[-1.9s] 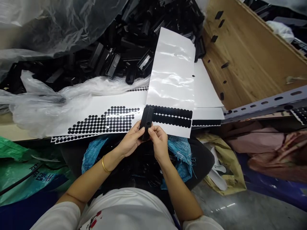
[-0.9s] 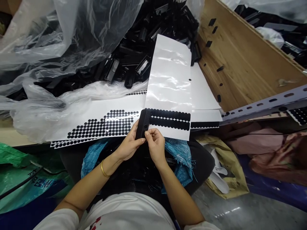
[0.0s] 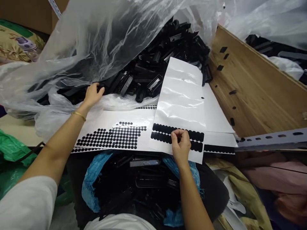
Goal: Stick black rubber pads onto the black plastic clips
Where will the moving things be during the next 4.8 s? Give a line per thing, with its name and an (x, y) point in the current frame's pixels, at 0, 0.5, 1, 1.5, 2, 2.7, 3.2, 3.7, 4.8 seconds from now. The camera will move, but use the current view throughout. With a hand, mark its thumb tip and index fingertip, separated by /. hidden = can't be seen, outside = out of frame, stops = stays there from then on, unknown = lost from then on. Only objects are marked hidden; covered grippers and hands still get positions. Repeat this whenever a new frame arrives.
black plastic clip: hidden hidden (137, 97) (123, 101) (138, 145) (140, 143) (144, 139) (159, 137) (153, 139)
black plastic clip: hidden (163, 83) (167, 124) stops
left hand: (107, 88)/(102, 83) (148, 80)/(141, 83) (139, 101)/(138, 93) (127, 107)/(125, 103) (140, 140)/(144, 137) (142, 141)/(144, 140) (146, 135)/(147, 134) (163, 133)/(162, 134) (153, 141)/(154, 134)
right hand: (173, 132)/(173, 133) (167, 133)/(167, 135) (175, 135)/(175, 137) (136, 147)/(135, 149) (143, 144)/(144, 149) (148, 146)/(148, 148) (162, 153)/(158, 151) (161, 151)/(160, 151) (159, 147)/(161, 152)

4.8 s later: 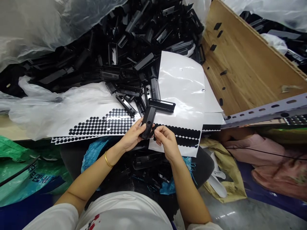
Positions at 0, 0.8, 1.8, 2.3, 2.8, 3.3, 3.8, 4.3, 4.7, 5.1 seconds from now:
black plastic clip: (148, 122) (146, 124) (148, 124) (146, 124) (147, 125) (145, 124) (141, 138) (127, 147) hidden hidden
black plastic clip: (126, 105) (126, 105) (126, 105) (126, 105) (126, 105) (126, 105) (126, 105) (127, 105) (134, 129) (136, 130)
left hand: (148, 123)/(150, 118) (147, 126)/(150, 118) (145, 130)/(149, 118) (145, 130)/(147, 121) (145, 130)/(148, 121) (146, 134)/(148, 121) (140, 150)/(145, 134) (123, 106)/(126, 108) (136, 122)/(134, 126) (136, 123)/(135, 127)
right hand: (154, 128)/(156, 133) (147, 129)/(150, 134) (147, 128)/(150, 133) (149, 128)/(152, 133) (147, 128)/(150, 134) (146, 128)/(148, 133) (158, 129)/(162, 129) (132, 130)/(131, 130) (139, 126)/(140, 129) (139, 128)/(140, 132)

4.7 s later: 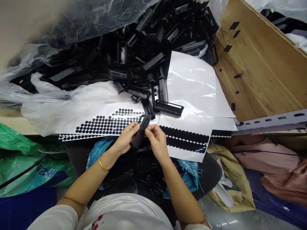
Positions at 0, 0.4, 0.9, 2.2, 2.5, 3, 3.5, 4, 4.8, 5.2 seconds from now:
black plastic clip: (141, 132) (142, 132) (154, 133) (151, 142) (150, 144) (144, 150) hidden hidden hidden hidden
black plastic clip: (149, 109) (149, 109) (149, 109) (149, 109) (149, 109) (149, 109) (143, 109) (146, 131) (147, 134) (158, 133)
oblong black rubber pad: hidden (163, 140) (162, 140) (161, 130) hidden hidden hidden hidden hidden hidden
left hand: (143, 124)/(140, 128) (144, 125)/(141, 129) (153, 125)/(155, 128) (155, 135)/(157, 127) (156, 135)/(156, 126) (151, 137)/(152, 134) (143, 107)/(141, 113) (146, 126)/(148, 128) (150, 125)/(150, 131) (161, 124)/(160, 130)
right hand: (146, 129)/(146, 132) (145, 131)/(146, 134) (165, 138)/(165, 139) (161, 130)/(163, 134) (159, 131)/(160, 135) (156, 131)/(156, 134) (136, 135)/(137, 138) (150, 129)/(151, 133) (165, 134)/(166, 137) (164, 140)/(164, 141)

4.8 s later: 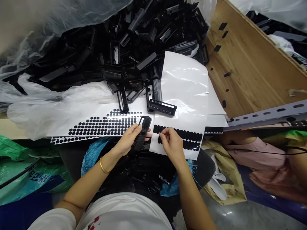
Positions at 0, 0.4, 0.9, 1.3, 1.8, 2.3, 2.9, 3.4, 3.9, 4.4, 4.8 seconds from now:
black plastic clip: (142, 133) (152, 132) (151, 135) (147, 142) (145, 142) (144, 155) hidden hidden hidden hidden hidden
black plastic clip: (122, 100) (122, 100) (122, 100) (122, 100) (122, 100) (122, 100) (128, 113) (136, 126) (136, 127) (131, 130) (153, 124)
oblong black rubber pad: (160, 139) (160, 137) (161, 138) (156, 131) hidden hidden hidden hidden hidden hidden hidden
left hand: (144, 124)/(145, 130) (156, 122)/(155, 128) (154, 127)/(154, 125) (154, 133)/(153, 123) (154, 136)/(151, 125) (148, 156)/(151, 148) (129, 113)/(129, 116) (136, 125)/(137, 125) (136, 126)/(137, 125) (131, 126)/(133, 128) (155, 121)/(156, 124)
right hand: (160, 132)/(161, 135) (159, 138)/(159, 139) (165, 133)/(167, 138) (159, 130)/(161, 134) (155, 130)/(157, 134) (163, 128)/(164, 129) (133, 127)/(132, 127) (140, 124)/(141, 127) (140, 127)/(141, 130) (161, 131)/(161, 133) (162, 138)/(162, 139)

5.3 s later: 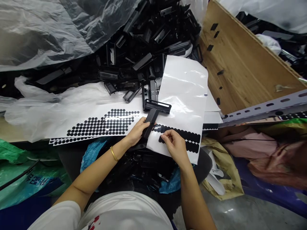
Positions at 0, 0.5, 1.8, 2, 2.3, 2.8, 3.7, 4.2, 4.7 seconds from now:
black plastic clip: (150, 123) (149, 128) (144, 146) (140, 150) (140, 150) hidden hidden hidden hidden
blue woven sack of clips: (135, 167) (135, 167) (135, 167) (135, 167) (137, 168) (134, 170) (128, 167) (125, 176) (122, 183)
oblong black rubber pad: (161, 139) (151, 132) hidden hidden hidden hidden hidden hidden hidden
left hand: (151, 121)/(152, 121) (150, 126)/(152, 123) (140, 157)/(149, 136) (126, 151)/(130, 137) (102, 154)/(93, 143) (87, 147)/(86, 151) (100, 152)/(97, 146) (93, 174)/(94, 164) (87, 197)/(93, 203)
right hand: (161, 133)/(163, 137) (151, 130)/(154, 135) (161, 140)/(163, 145) (163, 160)/(164, 159) (135, 163)/(141, 142) (130, 162)/(126, 153) (129, 156)/(129, 146) (129, 166)/(128, 157) (122, 177)/(116, 164)

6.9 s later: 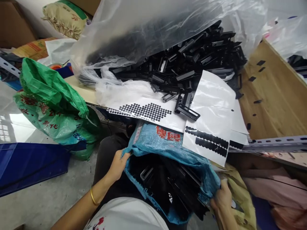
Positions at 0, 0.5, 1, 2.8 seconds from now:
blue woven sack of clips: (169, 172) outside outside outside
left hand: (131, 153)/(127, 160) outside outside outside

